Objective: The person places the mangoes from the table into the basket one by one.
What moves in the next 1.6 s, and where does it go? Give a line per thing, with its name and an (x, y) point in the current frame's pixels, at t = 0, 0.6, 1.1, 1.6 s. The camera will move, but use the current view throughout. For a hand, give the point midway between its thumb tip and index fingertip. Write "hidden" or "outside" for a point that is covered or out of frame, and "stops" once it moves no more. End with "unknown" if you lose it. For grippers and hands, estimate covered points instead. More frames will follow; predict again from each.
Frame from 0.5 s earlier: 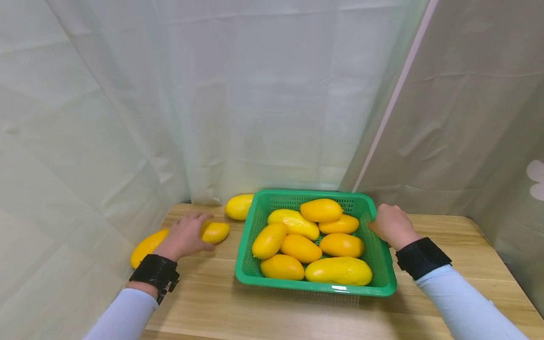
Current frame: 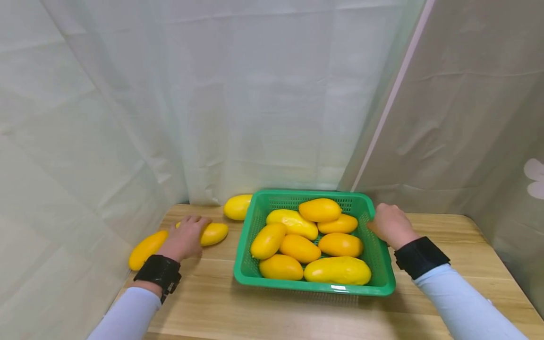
large yellow mango: (205, 233) (205, 234) (206, 235) (208, 212)
left hand: (195, 235) (192, 233) (192, 236) (195, 216)

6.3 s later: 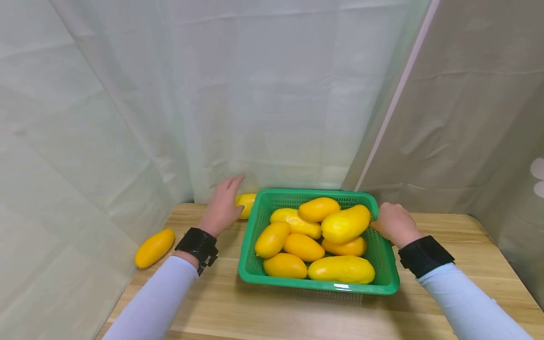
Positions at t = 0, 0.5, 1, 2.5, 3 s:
large yellow mango: (247, 206) (247, 204) (249, 204) (245, 214) (231, 195)

